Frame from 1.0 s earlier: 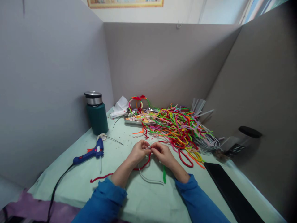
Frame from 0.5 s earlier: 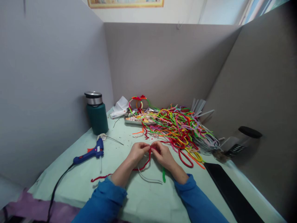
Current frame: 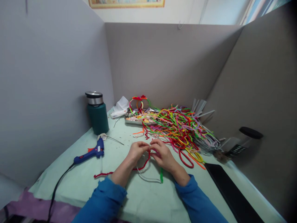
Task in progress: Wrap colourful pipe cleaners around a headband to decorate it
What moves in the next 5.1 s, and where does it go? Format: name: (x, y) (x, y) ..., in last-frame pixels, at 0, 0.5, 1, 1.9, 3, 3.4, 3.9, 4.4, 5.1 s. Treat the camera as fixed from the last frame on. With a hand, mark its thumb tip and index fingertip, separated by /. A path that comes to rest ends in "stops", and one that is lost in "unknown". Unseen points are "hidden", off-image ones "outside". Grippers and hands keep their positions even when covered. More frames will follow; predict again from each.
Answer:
headband partly wrapped in green and pink: (154, 152) (155, 149) (156, 151) (155, 153) (155, 154) (157, 156) (158, 157) (159, 155) (157, 148)
red pipe cleaner: (138, 169) (138, 169) (139, 172) (141, 170) (138, 168) (140, 168) (141, 167) (151, 135) (146, 138)
left hand: (151, 147)/(149, 147) (152, 147)/(151, 147) (152, 150)/(150, 148) (151, 151)/(152, 151) (153, 152)/(150, 156) (156, 154)/(152, 157) (158, 156)/(154, 159) (158, 153)/(156, 156) (153, 148)/(154, 149)
right hand: (153, 153)/(149, 149) (153, 151)/(151, 148) (153, 149)/(151, 149) (153, 150)/(153, 150) (153, 150)/(152, 151) (155, 146)/(155, 145) (158, 144)/(157, 144) (160, 143)/(161, 139) (152, 147)/(150, 146)

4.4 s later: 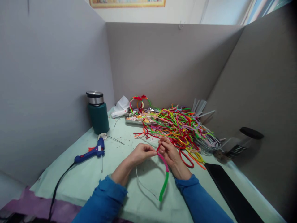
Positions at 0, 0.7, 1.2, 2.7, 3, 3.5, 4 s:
headband partly wrapped in green and pink: (159, 155) (158, 147) (158, 147) (153, 149) (153, 149) (156, 152) (157, 154)
red pipe cleaner: (151, 135) (147, 138) (144, 139) (129, 146) (131, 145) (151, 155) (152, 155)
left hand: (158, 153)/(156, 156) (154, 147)/(155, 148) (153, 147)/(156, 147) (150, 143)/(148, 146) (151, 143)/(148, 148) (154, 152)/(153, 155) (155, 151)/(149, 158)
right hand: (161, 142)/(161, 138) (153, 146)/(151, 145) (151, 148)/(152, 151) (149, 150)/(148, 152) (150, 151)/(147, 152) (155, 146)/(153, 146) (155, 149)/(154, 149)

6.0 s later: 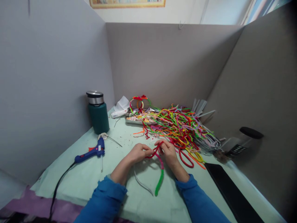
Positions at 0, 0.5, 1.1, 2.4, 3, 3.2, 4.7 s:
red pipe cleaner: (155, 151) (167, 137) (152, 130) (169, 142) (169, 144) (165, 142) (166, 144)
left hand: (154, 153)/(152, 158) (156, 155)/(154, 159) (159, 156)/(157, 160) (158, 155)/(156, 161) (154, 157)/(153, 162) (155, 158)/(154, 157) (154, 159)/(155, 162)
right hand: (160, 143)/(156, 146) (162, 140)/(158, 145) (157, 140)/(156, 147) (172, 134)/(168, 137) (172, 134)/(167, 135) (163, 139)/(161, 144) (164, 137)/(161, 138)

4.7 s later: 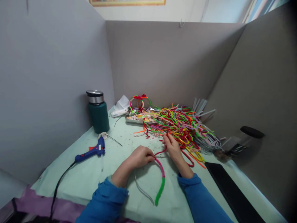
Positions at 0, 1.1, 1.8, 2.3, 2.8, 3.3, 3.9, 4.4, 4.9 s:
headband partly wrapped in green and pink: (156, 160) (153, 140) (153, 140) (150, 137) (150, 141) (155, 153) (157, 157) (159, 156) (160, 153)
red pipe cleaner: (166, 143) (147, 152) (148, 156) (148, 154) (148, 162) (148, 171) (161, 139) (152, 135) (147, 132)
left hand: (155, 159)/(156, 161) (150, 140)/(150, 143) (150, 142)/(151, 140) (147, 137)/(147, 137) (145, 139)/(145, 146) (153, 149)/(147, 153) (157, 153)/(152, 159) (157, 150)/(152, 155) (158, 152)/(156, 147)
right hand: (165, 136)/(162, 137) (150, 149)/(146, 148) (152, 149)/(148, 142) (150, 149)/(149, 145) (148, 151)/(148, 157) (153, 148)/(150, 144) (155, 143)/(155, 151) (158, 141)/(159, 149) (156, 142)/(158, 148)

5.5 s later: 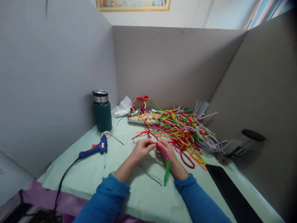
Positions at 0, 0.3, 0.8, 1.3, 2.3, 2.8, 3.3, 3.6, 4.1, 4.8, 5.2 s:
headband partly wrapped in green and pink: (160, 146) (155, 141) (153, 141) (154, 140) (154, 142) stops
red pipe cleaner: (148, 132) (135, 137) (130, 143) (132, 144) (145, 150) (146, 152) (146, 149) (142, 142) (138, 138) (138, 146) (139, 149)
left hand: (157, 145)/(157, 147) (151, 140)/(151, 143) (151, 140)/(151, 140) (152, 140)/(150, 139) (152, 139)/(150, 143) (153, 139)/(150, 146) (153, 139)/(151, 141) (147, 133)/(152, 137) (151, 137)/(150, 140) (151, 143)/(155, 141) (153, 144)/(155, 141)
right hand: (158, 142)/(157, 146) (163, 138)/(160, 140) (150, 148)/(150, 146) (152, 146)/(151, 146) (157, 142)/(155, 141) (154, 145)/(153, 148) (155, 146)/(155, 149) (155, 146)/(155, 149) (157, 144)/(157, 147) stops

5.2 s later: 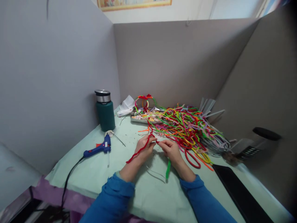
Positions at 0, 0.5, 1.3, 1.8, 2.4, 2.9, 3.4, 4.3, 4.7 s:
red pipe cleaner: (142, 149) (136, 141) (148, 157) (135, 152) (148, 157) (148, 153) (151, 149) (152, 137) (150, 138)
left hand: (156, 143)/(159, 140) (154, 142)/(157, 143) (158, 146)/(156, 148) (155, 146)/(155, 145) (158, 143)/(154, 149) (156, 143)/(156, 150) (154, 138)/(152, 141) (153, 137)/(155, 136) (152, 136)/(152, 133)

